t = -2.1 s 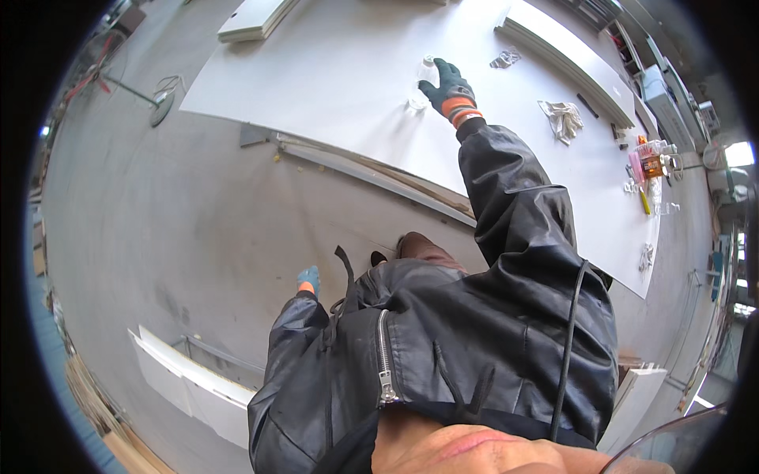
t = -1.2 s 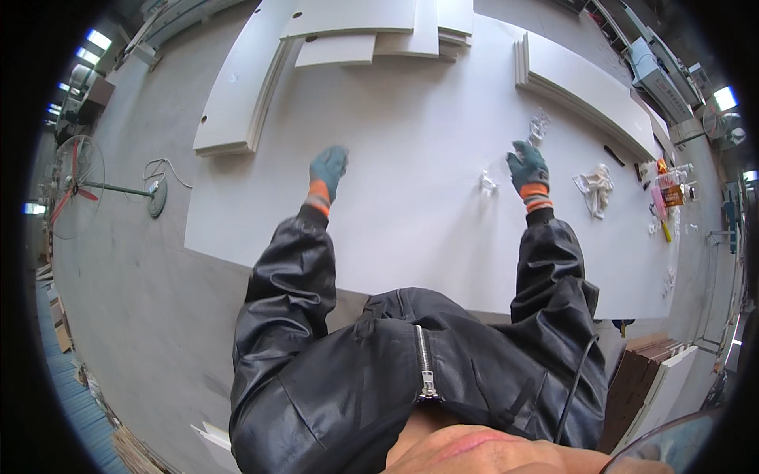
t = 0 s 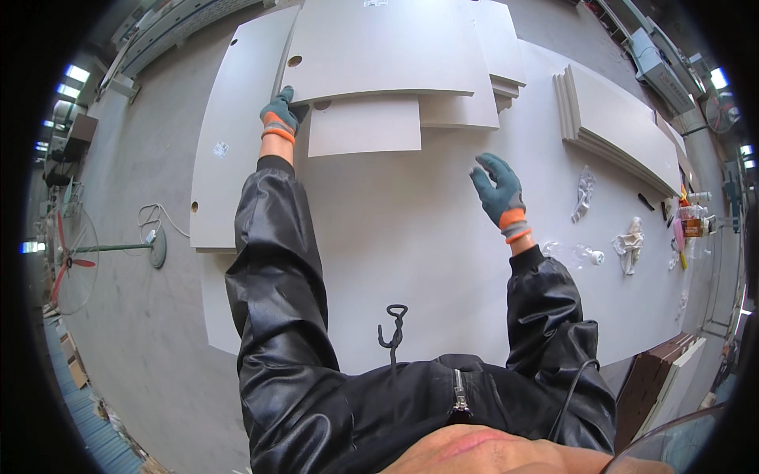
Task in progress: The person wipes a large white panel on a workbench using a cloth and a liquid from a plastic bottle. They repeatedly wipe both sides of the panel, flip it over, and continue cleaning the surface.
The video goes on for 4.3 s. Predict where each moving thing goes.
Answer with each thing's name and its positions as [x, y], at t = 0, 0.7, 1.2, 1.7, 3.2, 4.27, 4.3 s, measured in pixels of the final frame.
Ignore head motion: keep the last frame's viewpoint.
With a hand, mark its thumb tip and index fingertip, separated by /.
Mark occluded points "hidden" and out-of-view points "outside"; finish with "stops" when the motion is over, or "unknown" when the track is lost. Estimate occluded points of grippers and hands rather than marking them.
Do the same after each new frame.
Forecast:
white panel with two holes: [379, 45] [403, 127] [415, 198] [439, 346] [571, 368] [629, 319] [629, 318]
left hand: [286, 87]/[285, 92] [326, 222]/[329, 211] [313, 206]/[320, 198] [350, 377]/[351, 361] [538, 393]/[541, 389] [620, 327]/[621, 308] [619, 326]/[619, 306]
right hand: [474, 172]/[481, 159] [488, 178]/[478, 171] [472, 265]/[472, 258] [496, 353]/[497, 343] [598, 326]/[592, 316] [653, 297]/[652, 296] [654, 296]/[652, 296]

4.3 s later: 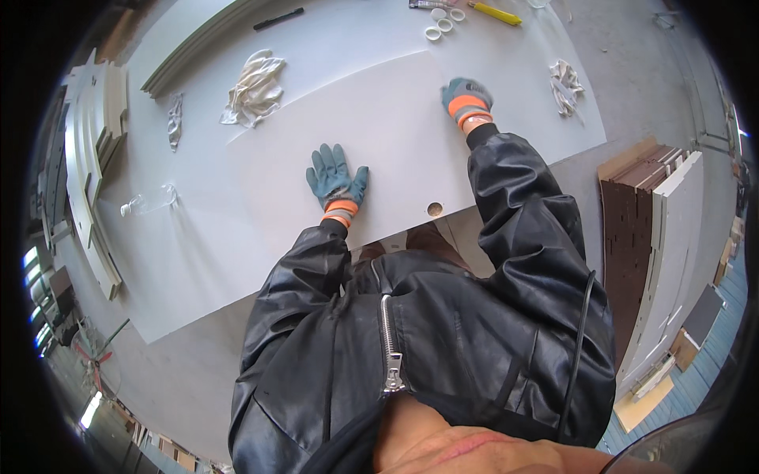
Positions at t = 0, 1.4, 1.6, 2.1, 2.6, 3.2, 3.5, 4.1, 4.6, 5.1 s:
white panel with two holes: [350, 154] [375, 142] stops
white plastic hole cap: [433, 33] [410, 179] [425, 176] [453, 183] [454, 183] [458, 182] [460, 181] [456, 188] stops
white plastic hole cap: [445, 25] hidden [413, 181] [345, 204] [333, 227] [338, 224] [337, 223] [340, 225] [338, 225] hidden
left hand: [365, 170]/[335, 146] [412, 180]/[407, 169] [414, 178]/[409, 169] [341, 198]/[337, 198] [327, 217]/[323, 217] [334, 215]/[329, 217] [333, 216]/[329, 218] [337, 218]/[305, 204] [345, 219]/[310, 199] [341, 219]/[315, 198]
right hand: [445, 88]/[454, 89] [419, 181]/[417, 171] [442, 173]/[443, 164] [458, 180]/[463, 175] [453, 177]/[465, 175] [456, 178]/[476, 171] [456, 178]/[477, 173] [339, 218]/[353, 202] [349, 213]/[350, 201] [342, 218]/[347, 202]

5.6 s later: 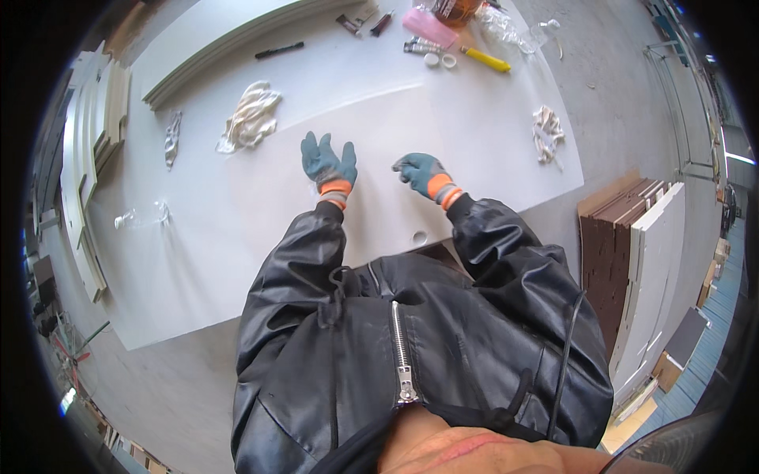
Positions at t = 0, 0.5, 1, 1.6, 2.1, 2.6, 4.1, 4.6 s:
bunch of brown and beige tubes: [363, 23] [363, 23] [363, 23] [363, 23] [363, 23] [363, 23] [368, 30] [361, 39]
left hand: [349, 147]/[327, 135] [364, 134]/[335, 124] [375, 132]/[347, 121] [373, 136]/[344, 126] [369, 141]/[342, 130] [369, 142]/[341, 131] [370, 141]/[343, 129] [360, 144]/[334, 134]
right hand: [403, 170]/[394, 169] [423, 147]/[430, 146] [422, 148]/[431, 142] [522, 30]/[525, 38] [515, 14]/[521, 21] [507, 10]/[513, 17] [372, 30]/[369, 25] [374, 43]/[370, 39]

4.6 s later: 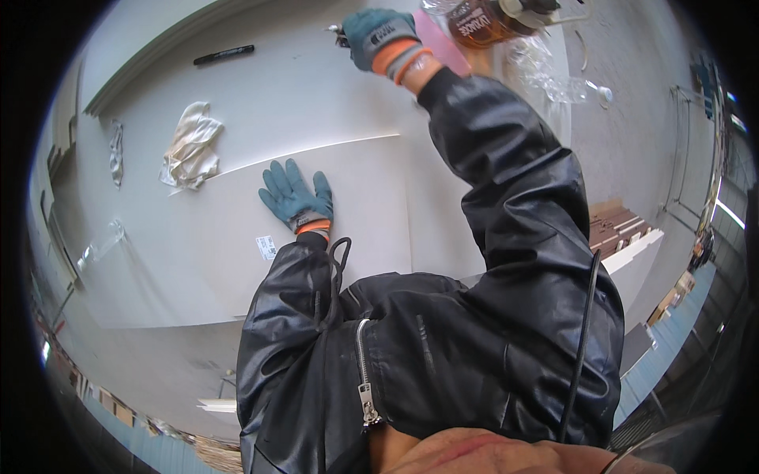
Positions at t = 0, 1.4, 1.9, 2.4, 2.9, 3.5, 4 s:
round white plastic cap: [423, 101] [423, 101] [423, 101] [427, 100] [409, 71] [290, 39] [352, 57]
bunch of brown and beige tubes: [344, 34] [504, 76] stops
left hand: [320, 176]/[290, 161] [324, 165]/[295, 149] [321, 167]/[291, 150] [327, 162]/[297, 145] [329, 160]/[300, 144] [228, 109]/[192, 109] [216, 77]/[210, 55]
right hand: [361, 42]/[358, 34] [433, 73]/[432, 67] [430, 101]/[440, 79] [424, 99]/[435, 84] [436, 84]/[439, 77] [306, 47]/[320, 23] [345, 64]/[357, 47]

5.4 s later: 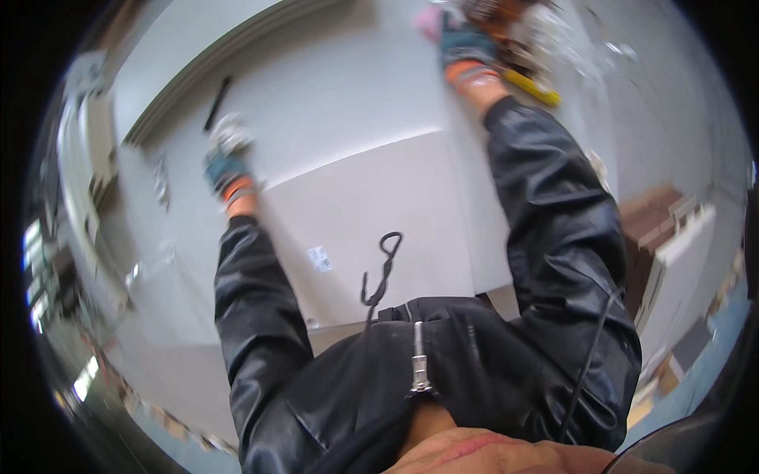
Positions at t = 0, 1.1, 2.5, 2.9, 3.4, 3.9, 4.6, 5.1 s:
large crumpled white cloth: [230, 135] [210, 194] stops
small white rag: [596, 168] [596, 168] [596, 168] [581, 186] [511, 176] [554, 168] [431, 41] [387, 29]
pink rectangular block: [434, 24] [570, 105] [578, 124] [578, 124] [578, 124] [573, 106] [548, 93] [548, 93]
left hand: [230, 151]/[225, 143] [381, 161]/[357, 141] [380, 159]/[360, 144] [377, 159]/[358, 145] [369, 162]/[349, 149] [373, 179]/[358, 161] [367, 192]/[347, 176] [371, 193]/[350, 179]
right hand: [439, 29]/[444, 13] [575, 123]/[597, 110] [584, 101]/[590, 93] [580, 171]/[588, 160] [501, 166]/[504, 157] [558, 150]/[561, 136] [421, 49]/[423, 28] [390, 36]/[371, 27]

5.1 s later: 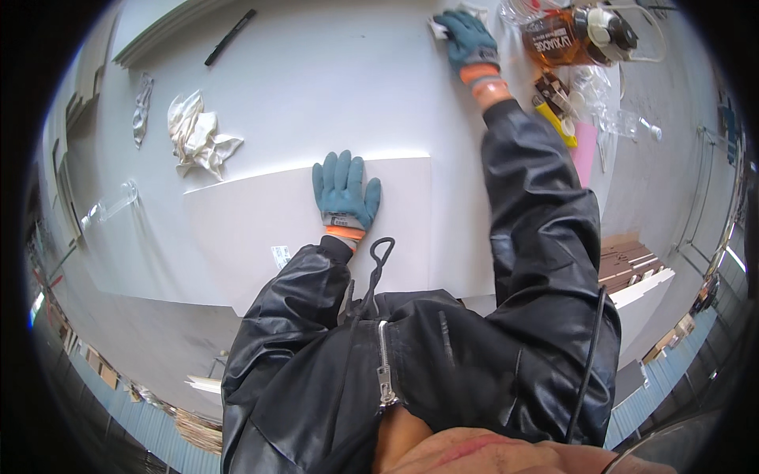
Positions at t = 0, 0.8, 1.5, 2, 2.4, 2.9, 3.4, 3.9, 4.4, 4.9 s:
small white rag: [457, 26] [368, 61] [394, 36] [426, 55] [522, 346] [487, 52] [515, 315] [456, 226] [325, 70] [505, 351]
right hand: [451, 32]/[437, 15] [391, 67]/[366, 62] [405, 43]/[379, 34] [439, 73]/[420, 53] [520, 327]/[518, 311] [496, 43]/[487, 25] [507, 314]/[506, 298] [401, 20]/[376, 9] [338, 72]/[320, 62] [500, 326]/[498, 314]

